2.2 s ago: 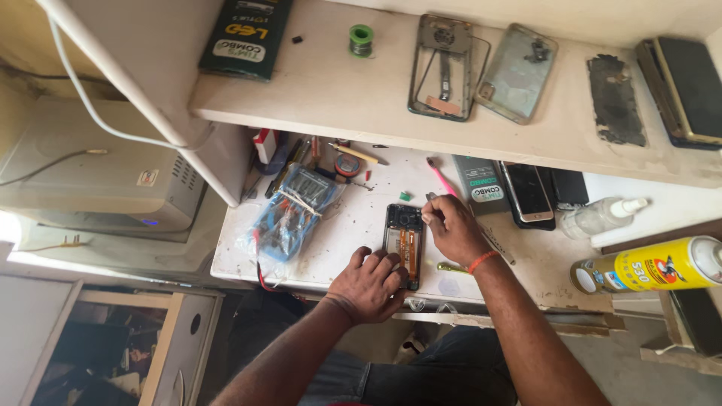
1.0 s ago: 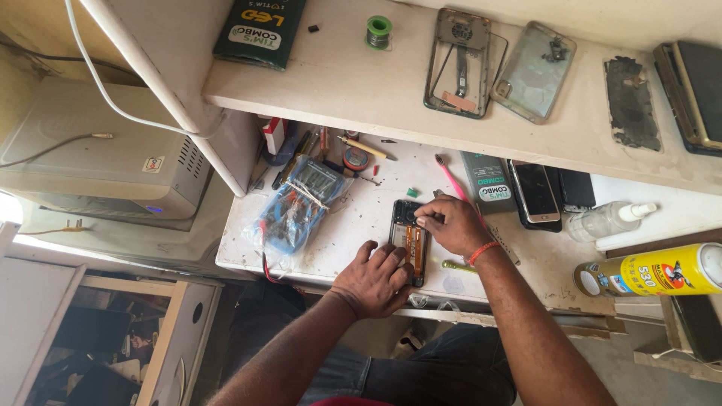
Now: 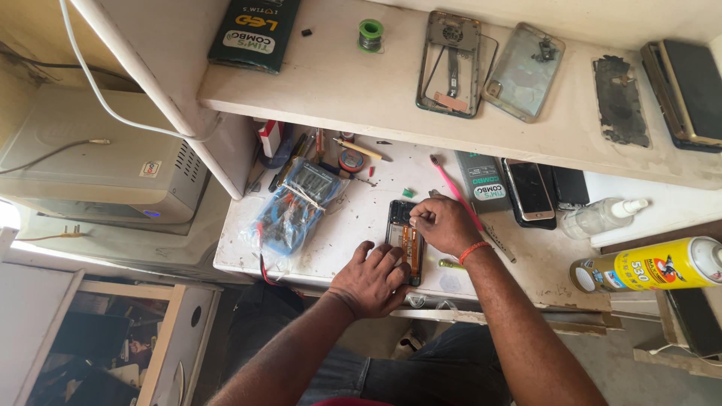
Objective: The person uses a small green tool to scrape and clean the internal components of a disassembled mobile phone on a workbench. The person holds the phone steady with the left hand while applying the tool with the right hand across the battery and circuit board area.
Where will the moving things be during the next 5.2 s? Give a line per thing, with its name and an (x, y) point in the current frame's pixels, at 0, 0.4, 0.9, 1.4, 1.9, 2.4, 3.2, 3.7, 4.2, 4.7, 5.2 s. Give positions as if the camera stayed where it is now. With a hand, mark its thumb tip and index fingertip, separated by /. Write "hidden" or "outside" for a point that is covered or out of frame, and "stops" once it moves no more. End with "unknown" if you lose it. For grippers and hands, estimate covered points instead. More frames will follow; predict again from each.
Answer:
small green screwdriver: (453, 265) (453, 265) (457, 271) (468, 216) (439, 218) (435, 217) (435, 217) (428, 216) (418, 206) (407, 196) (413, 199)
right hand: (413, 221)/(414, 217) (438, 233)/(439, 227) (451, 277)/(453, 268) (464, 214)/(482, 195) (435, 218)/(450, 195) (432, 217)/(447, 197) (432, 218)/(444, 196) (424, 216)/(430, 195) (408, 206)/(410, 183) (405, 203)/(407, 191) (411, 204)/(417, 193)

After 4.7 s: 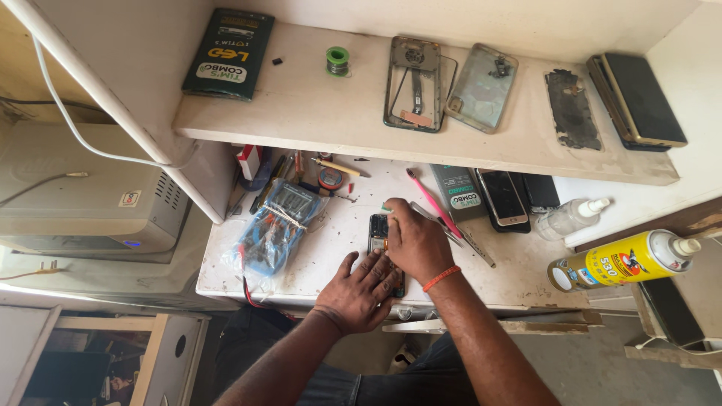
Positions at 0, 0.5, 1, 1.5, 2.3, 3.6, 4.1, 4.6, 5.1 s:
small green screwdriver: (388, 210) (395, 213) (403, 218) (397, 211) (403, 211) (393, 216) (364, 238) (357, 243) (399, 215)
right hand: (388, 217)/(389, 205) (394, 218)/(399, 207) (390, 218)/(407, 210) (395, 219)/(399, 201) (386, 216)/(404, 193) (395, 223)/(392, 199) (364, 244)/(362, 239) (364, 243)/(355, 244) (394, 217)/(400, 212)

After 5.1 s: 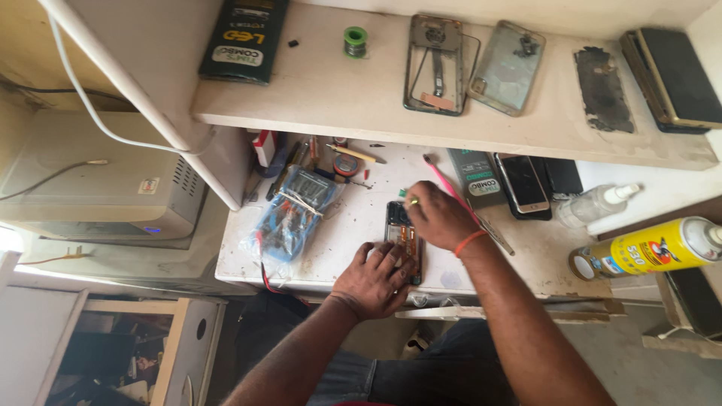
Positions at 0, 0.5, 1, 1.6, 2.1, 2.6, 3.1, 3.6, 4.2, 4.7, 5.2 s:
small green screwdriver: (413, 202) (430, 219) (425, 219) (429, 218) (432, 216) stops
right hand: (408, 204)/(414, 199) (428, 223)/(428, 219) (421, 224)/(422, 219) (421, 223)/(421, 219) (418, 219)/(422, 216) stops

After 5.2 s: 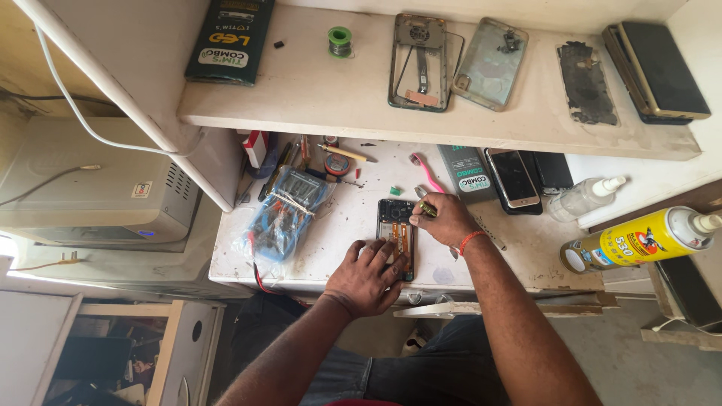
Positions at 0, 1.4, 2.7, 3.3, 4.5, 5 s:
small green screwdriver: (426, 209) (461, 230) (439, 199) (438, 199) (431, 202) (430, 203)
right hand: (411, 220)/(417, 217) (440, 234)/(445, 227) (423, 214)/(462, 176) (423, 214)/(461, 176) (420, 213)/(439, 179) (416, 207)/(428, 183)

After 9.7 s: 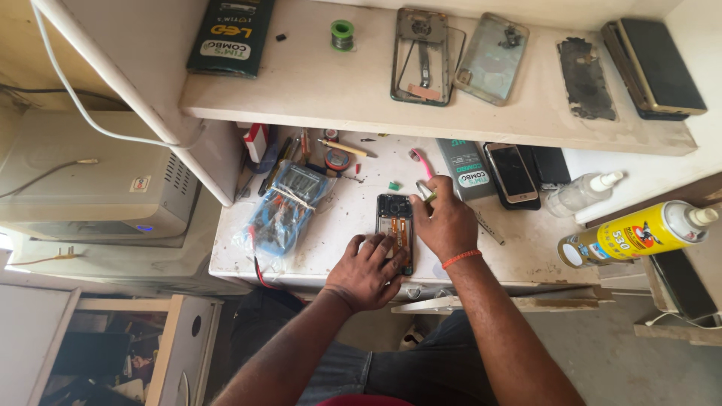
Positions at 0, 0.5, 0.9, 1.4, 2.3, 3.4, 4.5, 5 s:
small green screwdriver: (429, 198) (419, 194) (372, 197) (369, 201) (391, 207) (389, 211) (392, 212) (422, 197)
right hand: (413, 198)/(432, 183) (414, 199)/(416, 173) (376, 201)/(370, 196) (381, 197)/(372, 202) (393, 214)/(390, 209) (397, 214)/(387, 211) (393, 218)/(387, 210) (432, 185)/(424, 185)

